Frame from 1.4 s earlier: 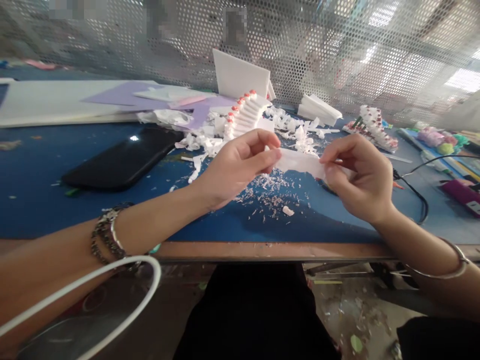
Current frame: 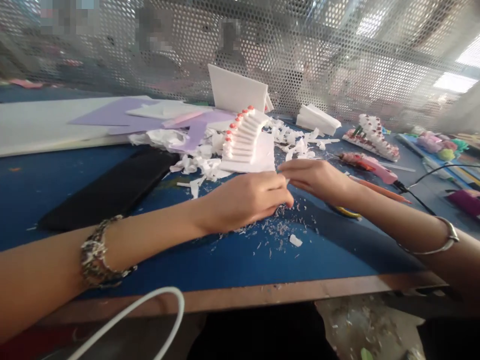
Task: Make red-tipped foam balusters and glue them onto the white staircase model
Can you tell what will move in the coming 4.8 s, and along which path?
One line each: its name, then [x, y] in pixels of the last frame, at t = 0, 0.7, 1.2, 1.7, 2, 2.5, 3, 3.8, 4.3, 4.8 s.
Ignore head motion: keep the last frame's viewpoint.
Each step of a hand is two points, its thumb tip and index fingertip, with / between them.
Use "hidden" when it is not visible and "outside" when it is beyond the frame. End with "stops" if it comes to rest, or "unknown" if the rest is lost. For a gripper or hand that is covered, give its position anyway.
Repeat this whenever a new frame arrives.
white tissue paper strip: [290, 170] [288, 179] stops
left hand: [280, 202]/[289, 206] [278, 218]/[281, 222] [274, 219]/[282, 218] [272, 215]/[280, 215] [272, 216]/[280, 216] [273, 219]/[280, 216] [280, 219]/[278, 213] [280, 205]/[279, 212] [276, 205]/[277, 208] [278, 209]/[279, 208]
right hand: [289, 180]/[277, 181] [288, 221]/[280, 211] [290, 210]/[282, 212] [288, 213]/[283, 215] [285, 209]/[282, 213] [288, 209]/[282, 212] [285, 213]/[281, 213] [285, 209]/[283, 212] stops

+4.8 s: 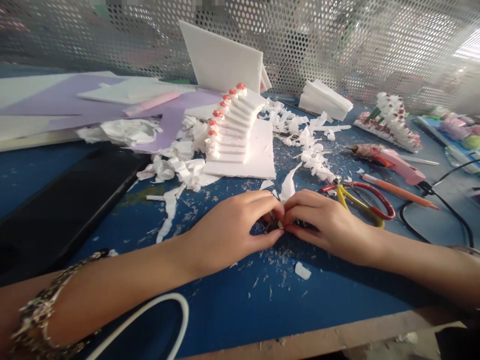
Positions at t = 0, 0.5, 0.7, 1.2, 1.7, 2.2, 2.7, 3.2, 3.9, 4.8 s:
white tissue paper strip: [288, 188] [291, 186] [295, 186] [296, 191] [298, 187] [296, 225] [289, 230] [289, 232] [315, 225] [295, 222]
left hand: [280, 230]/[281, 225] [284, 224]/[281, 228] [287, 220]/[281, 226] [293, 229]/[284, 230] [291, 218]/[282, 219] [293, 226]/[288, 223] [291, 222]/[288, 226] [291, 230]/[288, 234] [292, 229]/[290, 225] [290, 220]/[294, 217]
right hand: [288, 227]/[285, 230] [290, 221]/[288, 227] [291, 229]/[291, 226] [292, 230]/[296, 235] [293, 225]/[290, 220] [296, 228]/[290, 215] [296, 239]/[284, 234] [298, 237]/[287, 233] [295, 224]/[299, 226] [294, 220]/[299, 223]

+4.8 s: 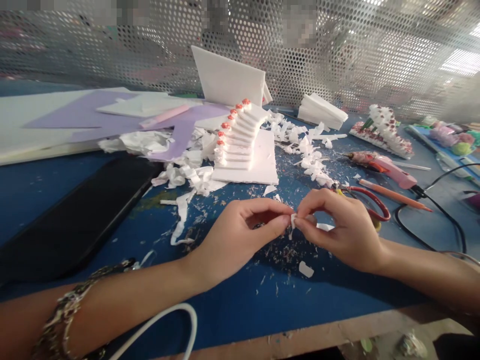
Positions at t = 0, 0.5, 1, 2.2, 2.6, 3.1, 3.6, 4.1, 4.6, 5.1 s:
white tissue paper strip: [299, 222] [304, 234] [315, 229] [314, 231] [317, 236] [297, 233] [296, 230] [296, 236] [298, 244] [299, 238]
left hand: [294, 220]/[297, 218] [296, 228]/[294, 232] [296, 230]/[293, 237] [291, 227]/[291, 239] [294, 231]/[293, 249] [294, 230]/[293, 241] [295, 223]/[292, 237] [296, 232]/[292, 248] [297, 242]/[291, 252] [296, 233]/[293, 238]
right hand: [297, 221]/[302, 222] [299, 231]/[301, 228] [305, 236]/[295, 232] [304, 238]/[293, 231] [303, 242]/[292, 239] [305, 241]/[294, 237] [306, 235]/[297, 233] [310, 236]/[300, 234] [298, 237]/[301, 239] [301, 230]/[301, 231]

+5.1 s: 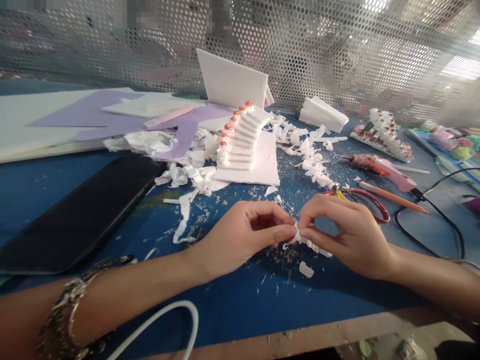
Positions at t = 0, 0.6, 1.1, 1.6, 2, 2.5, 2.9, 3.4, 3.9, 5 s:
white tissue paper strip: [300, 238] [301, 230] [306, 238] [305, 236] [303, 229] [298, 221] [297, 221] [294, 220] [297, 227] [304, 248]
left hand: [298, 233]/[295, 237] [295, 231]/[301, 236] [296, 233]/[292, 235] [300, 229]/[296, 239] [301, 226]/[299, 232] [300, 226]/[306, 233] [301, 234]/[312, 240] [293, 228]/[298, 243] [297, 229]/[298, 250] [302, 249]/[309, 274]
right hand: [302, 230]/[302, 231] [301, 231]/[306, 230] [300, 230]/[301, 232] [303, 224]/[304, 227] [304, 220]/[307, 223] [304, 217]/[306, 223] [304, 221]/[305, 228] [309, 235]/[294, 230] [311, 238]/[299, 231] [307, 246]/[309, 246]

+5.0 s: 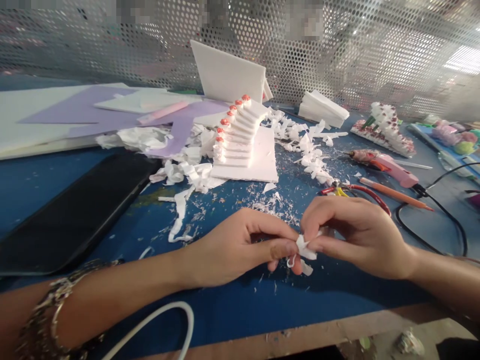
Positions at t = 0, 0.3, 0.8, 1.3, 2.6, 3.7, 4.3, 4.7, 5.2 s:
white tissue paper strip: [302, 247] [303, 243] [299, 231] [305, 230] [299, 232] [297, 226] [300, 230] [292, 232] [295, 220]
left hand: [300, 248]/[307, 274] [301, 244]/[300, 251] [299, 239]/[305, 243] [296, 223]/[299, 233] [300, 233]/[299, 248] [297, 229]/[299, 231] [297, 228]/[299, 237] [296, 230]/[295, 225] [297, 228]/[299, 227]
right hand: [306, 244]/[307, 244] [305, 240]/[306, 241] [302, 234]/[308, 234] [305, 224]/[305, 226] [312, 235]/[304, 230] [304, 228]/[300, 227] [302, 236]/[295, 230] [297, 235]/[304, 236] [302, 232]/[304, 228]

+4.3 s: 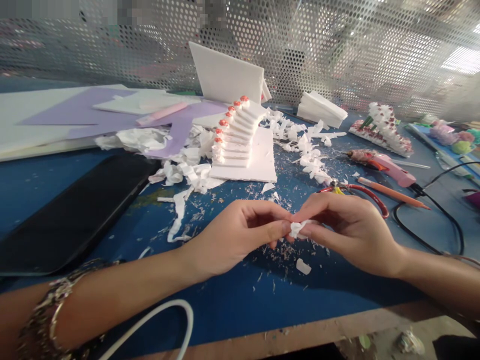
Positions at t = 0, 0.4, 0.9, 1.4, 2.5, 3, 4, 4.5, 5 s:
white tissue paper strip: [298, 229] [290, 232] [293, 219] [290, 221] [294, 231] [292, 224] [293, 231] [296, 236] [292, 231]
left hand: [295, 227]/[296, 236] [293, 229]/[293, 224] [294, 227]/[297, 226] [294, 232]/[294, 234] [295, 242]/[303, 240] [293, 226]/[295, 243] [293, 231]/[295, 248] [295, 233]/[297, 254] [296, 239]/[291, 255]
right hand: [299, 235]/[293, 229] [295, 234]/[302, 236] [299, 231]/[302, 227] [315, 239]/[294, 232] [299, 232]/[308, 234] [310, 235]/[298, 231] [320, 239]/[299, 232] [304, 235]/[304, 235] [300, 233]/[305, 235]

